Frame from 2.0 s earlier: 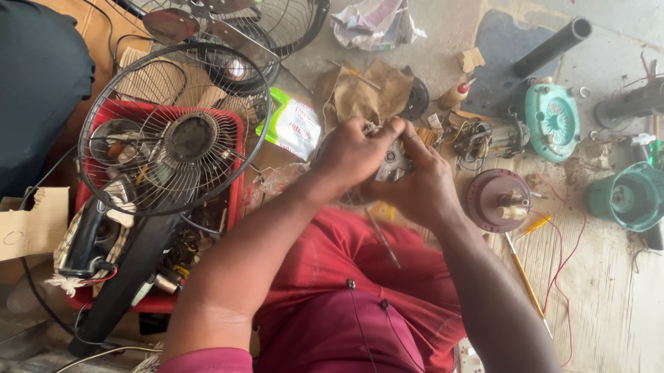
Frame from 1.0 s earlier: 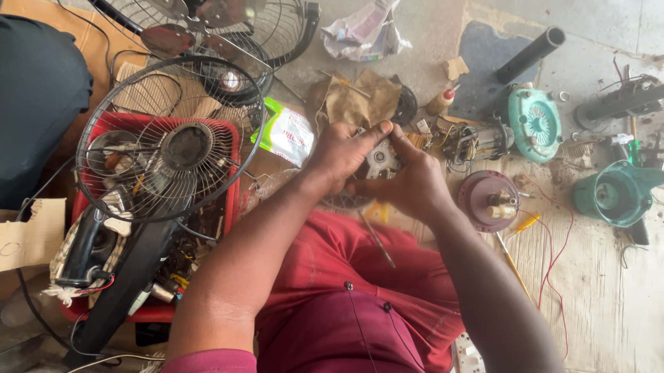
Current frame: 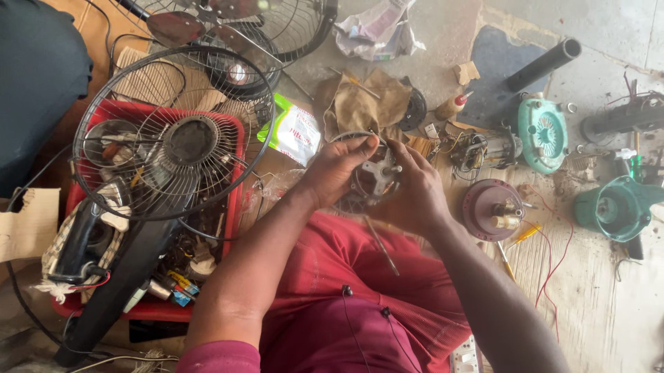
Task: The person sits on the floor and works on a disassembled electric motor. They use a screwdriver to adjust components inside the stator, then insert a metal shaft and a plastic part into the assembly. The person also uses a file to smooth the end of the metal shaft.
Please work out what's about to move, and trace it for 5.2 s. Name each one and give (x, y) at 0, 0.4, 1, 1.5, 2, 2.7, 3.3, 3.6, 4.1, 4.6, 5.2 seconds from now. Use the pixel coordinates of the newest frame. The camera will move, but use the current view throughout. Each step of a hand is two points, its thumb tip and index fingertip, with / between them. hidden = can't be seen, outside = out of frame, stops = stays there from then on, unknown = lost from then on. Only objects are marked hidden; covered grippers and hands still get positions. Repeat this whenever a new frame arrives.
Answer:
motor stator on round grey housing: (361, 172) (359, 174) (358, 169) (357, 168) (358, 167) (365, 160) (379, 148) (380, 146) (378, 137) (381, 147) (385, 149)
silver motor end bracket: (378, 173) (376, 173) (374, 171) (375, 168) (376, 167) (391, 155) (407, 142) (409, 138) (408, 128) (414, 134) (422, 138)
rotor with steel shaft: (388, 170) (385, 171) (384, 168) (385, 164) (384, 164) (409, 144) (421, 126) (421, 122) hidden hidden hidden
left hand: (368, 138)/(383, 147) (372, 147)/(362, 134) (371, 151)/(369, 157) (370, 145)/(367, 150) (370, 146)/(368, 148) (393, 130)/(374, 156) (412, 123)/(384, 149) (415, 115)/(390, 140) (403, 109)/(399, 135) (398, 110)/(389, 129) (411, 116)/(393, 126)
right hand: (368, 206)/(390, 138) (365, 208)/(395, 138) (361, 207)/(386, 138) (367, 200)/(384, 139) (366, 201)/(381, 136) (393, 184)/(390, 139) (417, 166)/(416, 138) (421, 161)/(410, 133) (415, 145)/(429, 118) (429, 205)/(429, 195) (424, 209)/(424, 201)

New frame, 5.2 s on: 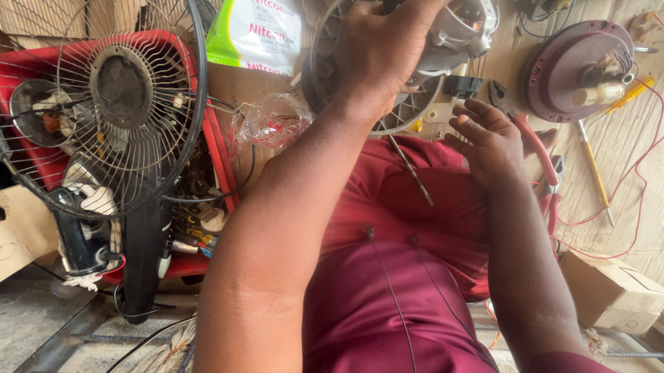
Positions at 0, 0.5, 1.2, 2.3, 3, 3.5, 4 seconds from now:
motor stator on round grey housing: (399, 57) (396, 58) (390, 55) (362, 85) (364, 90) (366, 103) (361, 87)
silver motor end bracket: (464, 26) (457, 31) (444, 32) (400, 74) (401, 86) (404, 91) (386, 88)
rotor with steel shaft: hidden hidden hidden (429, 37) (426, 45) (424, 58) (442, 55)
left hand: outside/(411, 1) outside/(428, 30) outside/(422, 13) (389, 41)/(389, 39) (392, 51)/(387, 50) (383, 60)/(380, 52) (394, 135)/(367, 25)
right hand: (464, 119)/(466, 101) (477, 106)/(482, 85) (468, 17)/outside (464, 24)/(419, 31) (444, 40)/(414, 45) (451, 64)/(478, 12) (387, 140)/(394, 13)

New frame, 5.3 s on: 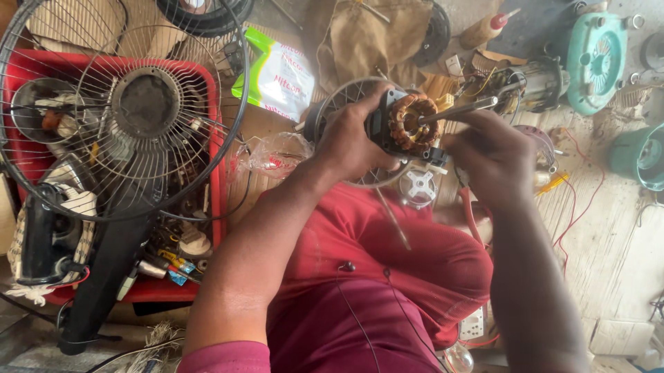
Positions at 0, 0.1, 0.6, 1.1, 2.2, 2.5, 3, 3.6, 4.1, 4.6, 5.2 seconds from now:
motor stator on round grey housing: (392, 126) (390, 128) (381, 131) (359, 129) (389, 131) (378, 126) stops
rotor with steel shaft: (436, 117) (439, 119) (431, 134) (412, 139) (480, 151) (469, 173) (454, 282) (373, 239) (359, 224) (342, 211) (351, 209)
small yellow plastic sleeve: hidden hidden hidden hidden hidden hidden (568, 331) (432, 253) (414, 230) (401, 213) (406, 228)
left hand: (396, 166)/(391, 85) (397, 168)/(390, 84) (394, 169)/(387, 90) (412, 160)/(410, 93) (444, 195)/(429, 94) (489, 215)/(477, 173) (437, 364)/(447, 307) (377, 269)/(369, 244) (372, 256)/(360, 229) (361, 246)/(341, 213) (369, 220)/(367, 203)
right hand: (453, 144)/(454, 117) (425, 143)/(426, 116) (413, 144)/(414, 127) (391, 139)/(396, 121) (515, 153)/(512, 146) (495, 181)/(488, 173) (561, 351)/(583, 328) (489, 233)/(427, 242) (453, 239)/(440, 235) (485, 171)/(491, 158) (444, 247)/(427, 228)

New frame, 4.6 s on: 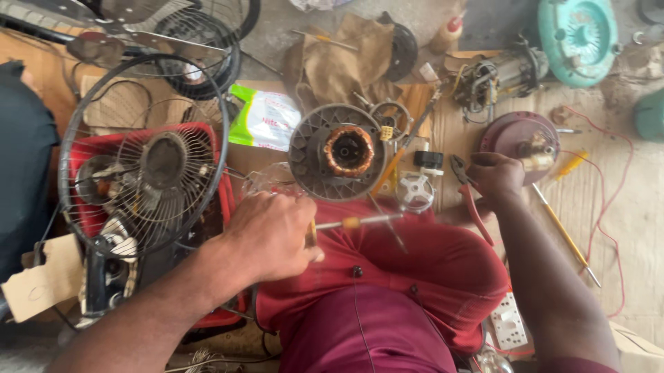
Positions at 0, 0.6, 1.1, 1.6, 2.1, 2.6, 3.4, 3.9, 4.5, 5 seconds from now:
rotor with steel shaft: (311, 230) (318, 228) (260, 228) (369, 154) (364, 145) (358, 144) (356, 150) (362, 147) (381, 127) (381, 127)
small yellow plastic sleeve: (352, 223) (360, 235) hidden hidden hidden hidden hidden hidden hidden (390, 129)
left hand: (319, 258)/(297, 231) (327, 234)/(318, 219) (288, 259)/(274, 230) (397, 202)/(393, 139) (368, 170)/(357, 120) (358, 155)/(350, 123) (325, 143)/(320, 121) (338, 145)/(333, 117) (343, 157)/(333, 127) (349, 157)/(332, 128)
right hand: (468, 168)/(473, 154) (385, 246)/(375, 232) (460, 272)/(457, 258) (411, 139)/(407, 120) (365, 133)/(366, 116) (356, 138)/(357, 123) (363, 160)/(356, 145) (356, 154)/(351, 136) (372, 147)/(363, 132) (408, 133)/(409, 131)

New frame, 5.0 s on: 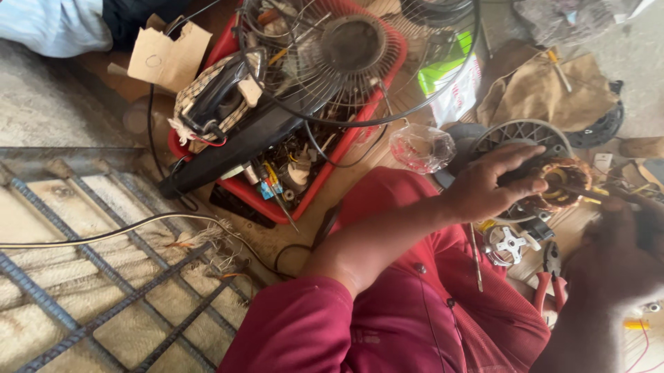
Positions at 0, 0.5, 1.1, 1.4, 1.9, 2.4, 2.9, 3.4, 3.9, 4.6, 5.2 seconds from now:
motor stator on round grey housing: (534, 174) (541, 163) (582, 178) stops
thin file with orange handle: (594, 203) (594, 203) (594, 203) (594, 203) (588, 203) (591, 201) outside (524, 232) (489, 221) (482, 218) (479, 215)
small yellow plastic sleeve: (596, 193) hidden hidden hidden (548, 239) (560, 220) (540, 212) (475, 189) hidden hidden hidden
left hand: (543, 187)/(540, 148) (551, 183)/(549, 144) (576, 267)/(576, 261) (562, 304)/(555, 284) (536, 236)/(543, 233) (545, 206)/(551, 207) (525, 204)/(533, 201) (465, 184)/(469, 184) (453, 179)/(459, 180) (451, 177)/(456, 175) (448, 173)/(453, 173)
right hand: (613, 211)/(617, 209) (622, 197)/(624, 193) (587, 306)/(602, 284) (540, 302)/(559, 279) (540, 212)/(541, 195) (548, 195)/(549, 195) outside (522, 273)/(519, 242) (484, 233)/(485, 200) (476, 226)/(481, 193) (474, 218)/(470, 195)

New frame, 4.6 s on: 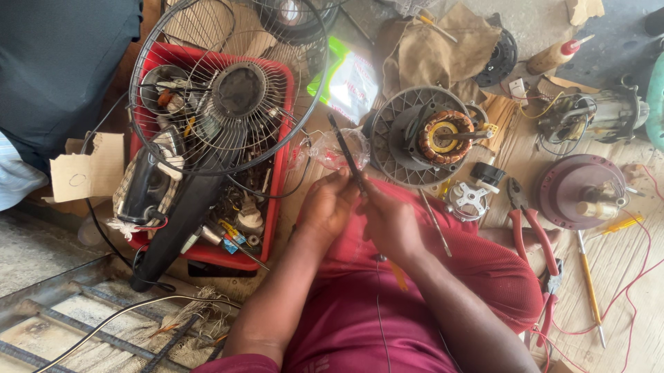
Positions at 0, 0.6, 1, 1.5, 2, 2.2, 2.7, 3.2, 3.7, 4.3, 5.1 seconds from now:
left hand: (343, 172)/(348, 169) (345, 168)/(349, 166) (346, 170)/(353, 169) (353, 169)/(357, 167) (349, 168)/(354, 165) (346, 166)/(352, 162) (361, 172)/(364, 167) (362, 170)/(361, 166) (345, 162)/(354, 159) (348, 167)/(354, 167) (348, 168)/(357, 167)
right hand: (369, 208)/(363, 177) (365, 201)/(359, 182) (365, 202)/(360, 182) (368, 204)/(364, 179) (370, 207)/(365, 182) (369, 206)/(363, 182) (372, 207)/(368, 182) (368, 201)/(363, 176) (374, 202)/(367, 177) (375, 198)/(369, 179) (368, 178)/(370, 157)

